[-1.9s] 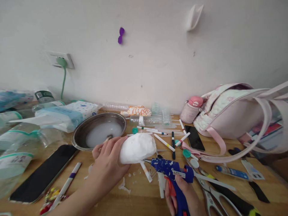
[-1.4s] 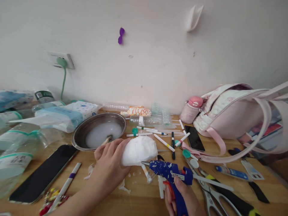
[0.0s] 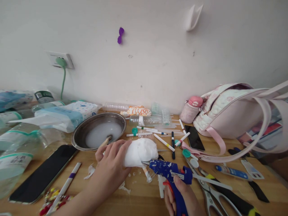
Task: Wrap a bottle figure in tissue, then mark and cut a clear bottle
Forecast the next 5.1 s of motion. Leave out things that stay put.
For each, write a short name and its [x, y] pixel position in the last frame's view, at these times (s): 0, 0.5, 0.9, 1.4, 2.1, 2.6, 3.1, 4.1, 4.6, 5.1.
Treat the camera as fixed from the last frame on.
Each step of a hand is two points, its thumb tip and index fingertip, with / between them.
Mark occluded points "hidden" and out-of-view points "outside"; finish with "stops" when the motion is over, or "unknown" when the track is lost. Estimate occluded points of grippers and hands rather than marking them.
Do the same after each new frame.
white tissue-wrapped bottle figure: [135, 154] [134, 154] [134, 155] [135, 157] [134, 160] [137, 157] [135, 152] [131, 161] [132, 168] [131, 169]
blue hot glue gun: [171, 174] [171, 174] [172, 174] [173, 172] [173, 171] [176, 171] [179, 178] [182, 171] [175, 170] [177, 168]
left hand: [126, 160]/[130, 143] [125, 160]/[131, 144] [124, 160]/[132, 145] [124, 160]/[134, 146] [126, 163]/[137, 149] [130, 163]/[134, 146] [129, 160]/[128, 141] [136, 166]/[132, 149] [138, 168]/[135, 153] [141, 169]/[137, 153]
right hand: [174, 173]/[170, 202] [173, 173]/[170, 203] [174, 172]/[171, 203] [176, 171]/[170, 201] [174, 167]/[169, 195] [180, 170]/[165, 191] [183, 181]/[170, 205] [188, 173]/[169, 191] [179, 166]/[164, 185] [181, 166]/[165, 182]

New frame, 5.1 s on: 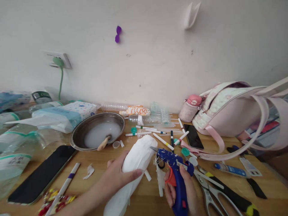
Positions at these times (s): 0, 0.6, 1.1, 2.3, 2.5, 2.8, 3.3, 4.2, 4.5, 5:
white tissue-wrapped bottle figure: [130, 168] [131, 168] [130, 165] [134, 158] [132, 157] [131, 157] [127, 156] [130, 156] [132, 158] [132, 159]
blue hot glue gun: [176, 166] [173, 167] [175, 166] [168, 169] [172, 167] [174, 166] [172, 169] stops
left hand: [140, 168]/[136, 152] [139, 166]/[141, 152] [138, 167]/[134, 153] [130, 165]/[131, 149] [127, 163]/[130, 146] [124, 161]/[131, 145] [122, 160]/[133, 146] [123, 161]/[132, 145] [124, 163]/[135, 148] [125, 163]/[133, 147]
right hand: [179, 164]/[164, 181] [179, 165]/[163, 183] [179, 165]/[163, 182] [172, 168]/[156, 186] [174, 166]/[159, 182] [176, 165]/[162, 182] [173, 167]/[160, 187] [173, 169]/[167, 197] [174, 167]/[161, 188] [175, 167]/[161, 189]

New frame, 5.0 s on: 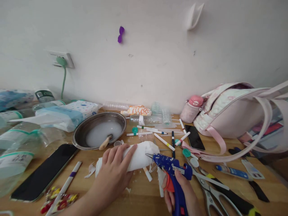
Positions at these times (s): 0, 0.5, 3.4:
white tissue-wrapped bottle figure: [133, 159] [134, 158] [147, 172]
left hand: [126, 162]/[134, 147] [128, 161]/[133, 145] [144, 172]/[145, 153]
right hand: [177, 167]/[162, 190] [174, 168]/[160, 190] [155, 171]/[157, 164]

